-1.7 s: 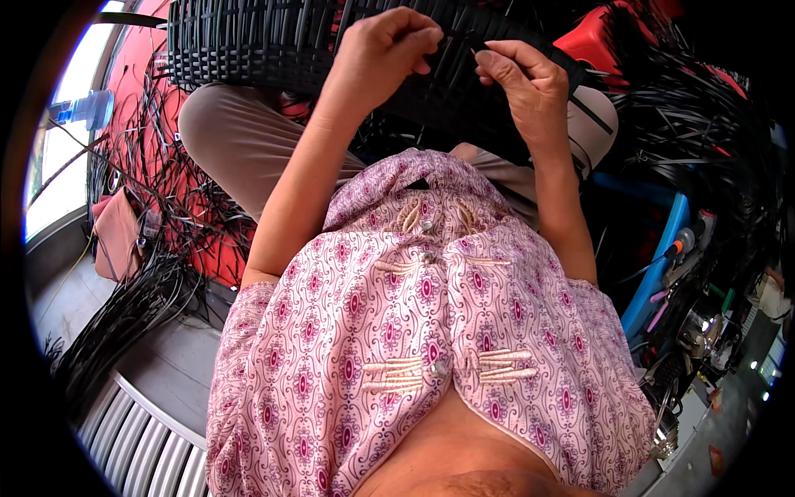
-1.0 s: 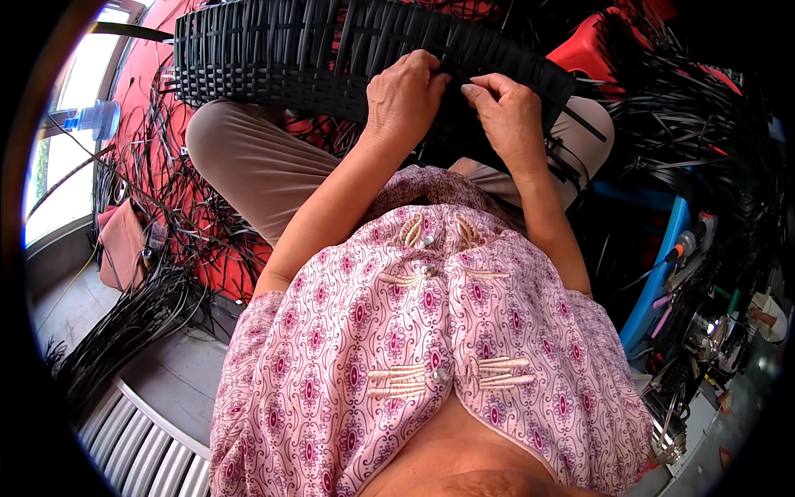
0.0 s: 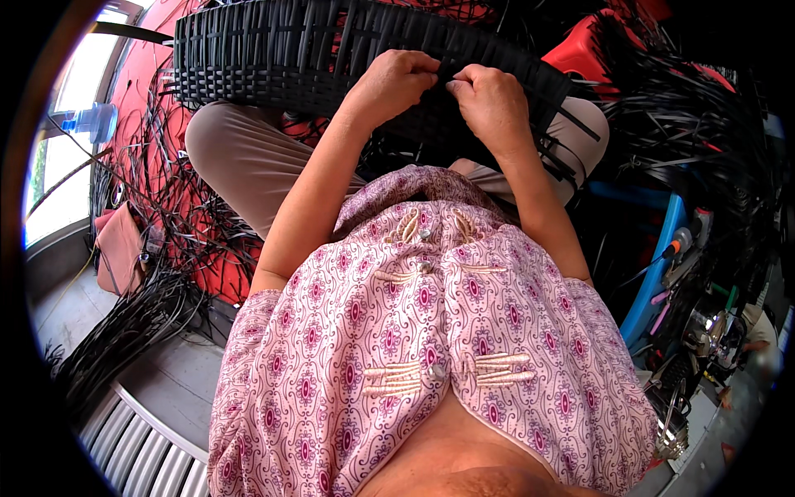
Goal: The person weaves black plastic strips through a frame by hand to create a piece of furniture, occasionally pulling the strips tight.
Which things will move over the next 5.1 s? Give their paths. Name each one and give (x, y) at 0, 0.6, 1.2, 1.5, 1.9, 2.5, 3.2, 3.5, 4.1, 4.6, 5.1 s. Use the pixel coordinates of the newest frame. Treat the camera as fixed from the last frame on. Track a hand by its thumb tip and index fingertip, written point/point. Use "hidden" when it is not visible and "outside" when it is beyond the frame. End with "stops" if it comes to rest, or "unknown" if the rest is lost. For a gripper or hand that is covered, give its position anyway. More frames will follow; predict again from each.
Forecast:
black plastic weaving strip: (443, 77) (402, 60) (401, 46) (400, 43) (419, 61) (416, 63) (416, 63) (412, 64) (403, 61) (368, 41) (371, 40)
left hand: (436, 80)/(434, 69) (391, 61)/(389, 59) (389, 49)/(390, 43) (382, 43)/(385, 35) (403, 63)/(388, 56) (407, 66)/(394, 58) (404, 62)/(395, 56) (404, 63)/(399, 54) (394, 63)/(393, 57) (351, 48)/(353, 44) (340, 41)/(341, 37)
right hand: (451, 82)/(460, 80) (446, 86)/(453, 54) (409, 54)/(402, 48) (412, 48)/(408, 45) (430, 59)/(430, 60) (424, 62)/(428, 66) (426, 61)/(429, 65) (424, 66)/(428, 71) (407, 63)/(415, 62) (386, 40)/(388, 22) (398, 38)/(394, 40)

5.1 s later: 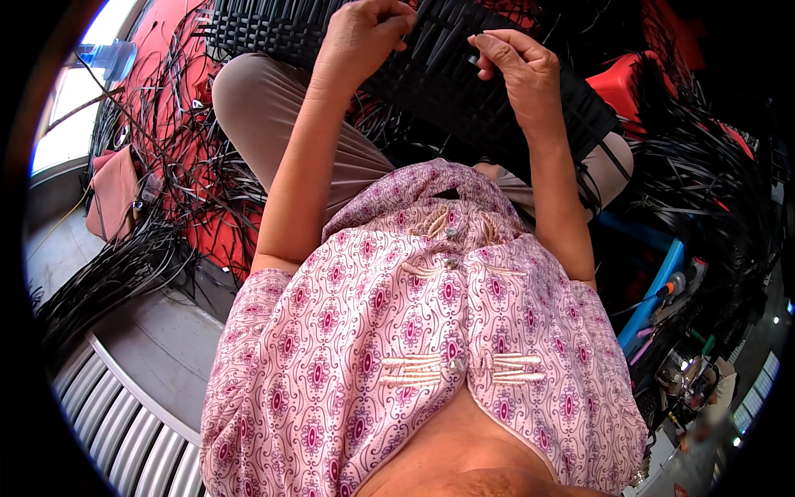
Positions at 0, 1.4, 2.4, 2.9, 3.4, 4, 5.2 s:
black plastic weaving strip: (447, 30) (431, 44) (390, 8) (411, 19) (405, 30) (400, 28) (374, 23)
left hand: (413, 22)/(412, 18) (420, 43)/(424, 36) outside (402, 27)/(383, 18) (393, 27)/(385, 17) (390, 35)/(392, 15) (367, 20)/(363, 18)
right hand: (480, 38)/(473, 37) (443, 46)/(452, 49) (395, 16)/(392, 11) (420, 15)/(416, 17) (413, 28)/(414, 33) (407, 29)/(413, 28) (387, 40)/(403, 23)

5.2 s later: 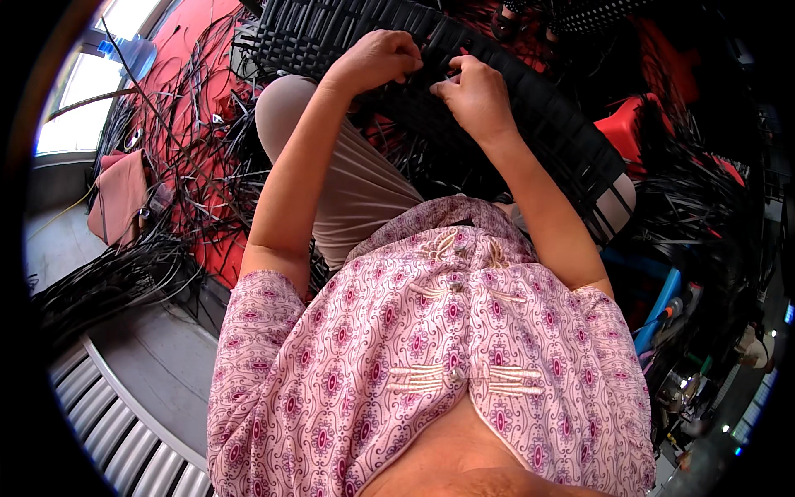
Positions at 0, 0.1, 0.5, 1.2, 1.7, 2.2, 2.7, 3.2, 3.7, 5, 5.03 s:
black plastic weaving strip: (425, 68) (413, 62) (387, 35) (431, 46) (416, 61) (413, 56) (376, 33) (373, 14) (384, 42) stops
left hand: (420, 64)/(415, 61) (407, 59)/(403, 58) (375, 29)/(376, 32) (413, 59)/(397, 50) (405, 56)/(400, 53) (405, 57)/(401, 54) (358, 25)/(357, 27) (350, 12)/(350, 11) (375, 44)/(365, 37) (368, 42)/(373, 39) (368, 43)/(373, 40)
right hand: (437, 86)/(450, 71) (438, 92)/(453, 67) (408, 56)/(409, 35) (449, 49)/(441, 47) (436, 61)/(438, 67) (429, 67)/(435, 67) (410, 43)/(421, 27) (396, 17)/(397, 27) (400, 41)/(408, 48) (390, 44)/(399, 47) (390, 44)/(398, 47)

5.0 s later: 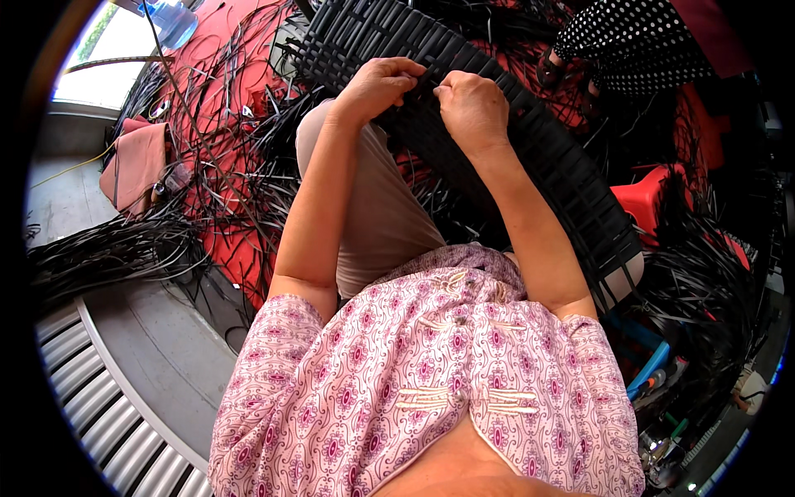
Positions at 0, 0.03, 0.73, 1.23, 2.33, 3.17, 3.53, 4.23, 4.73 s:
black plastic weaving strip: (427, 81) (428, 81) (376, 32) (413, 56) (403, 61) (380, 43) (348, 20) (387, 45) (380, 42)
left hand: (418, 80)/(423, 76) (417, 80)/(422, 77) (361, 34)/(363, 34) (399, 57)/(388, 50) (392, 55)/(391, 53) (354, 35)/(356, 36) (330, 9)/(324, 15) (379, 45)/(370, 35) (369, 41)/(371, 35)
right hand: (440, 88)/(448, 91) (440, 87)/(448, 91) (387, 44)/(390, 26) (429, 53)/(429, 62) (415, 65)/(429, 67) (399, 51)/(410, 39) (371, 17)/(369, 7) (394, 45)/(404, 48) (392, 44)/(403, 44)

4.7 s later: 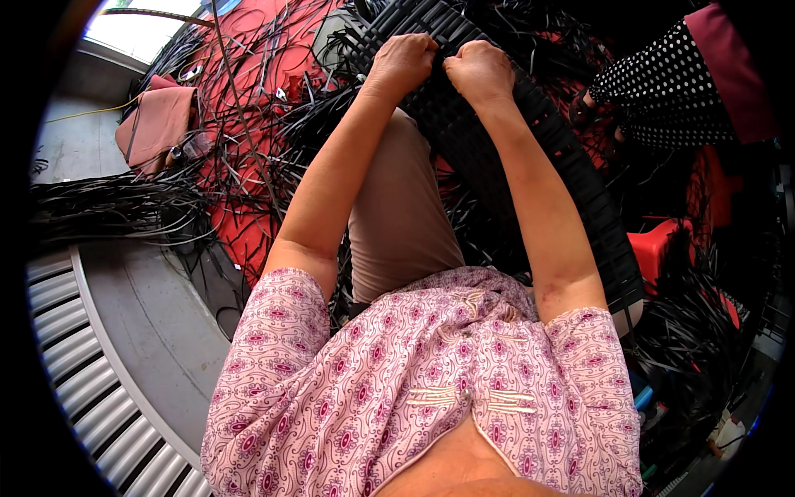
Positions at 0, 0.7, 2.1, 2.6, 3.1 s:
black woven furniture frame: (484, 147) (484, 147) (548, 137) (573, 203) (588, 210)
black plastic weaving strip: (440, 56) (428, 55) hidden (467, 148) (479, 143)
left hand: (430, 53)/(432, 47) (423, 45)/(420, 45) (406, 21)/(406, 23) (456, 143)/(454, 143) (465, 147)/(463, 147)
right hand: (452, 62)/(461, 63) (434, 58)/(452, 54) (649, 155)/(645, 172) (680, 195)/(674, 208) (681, 185)/(683, 179)

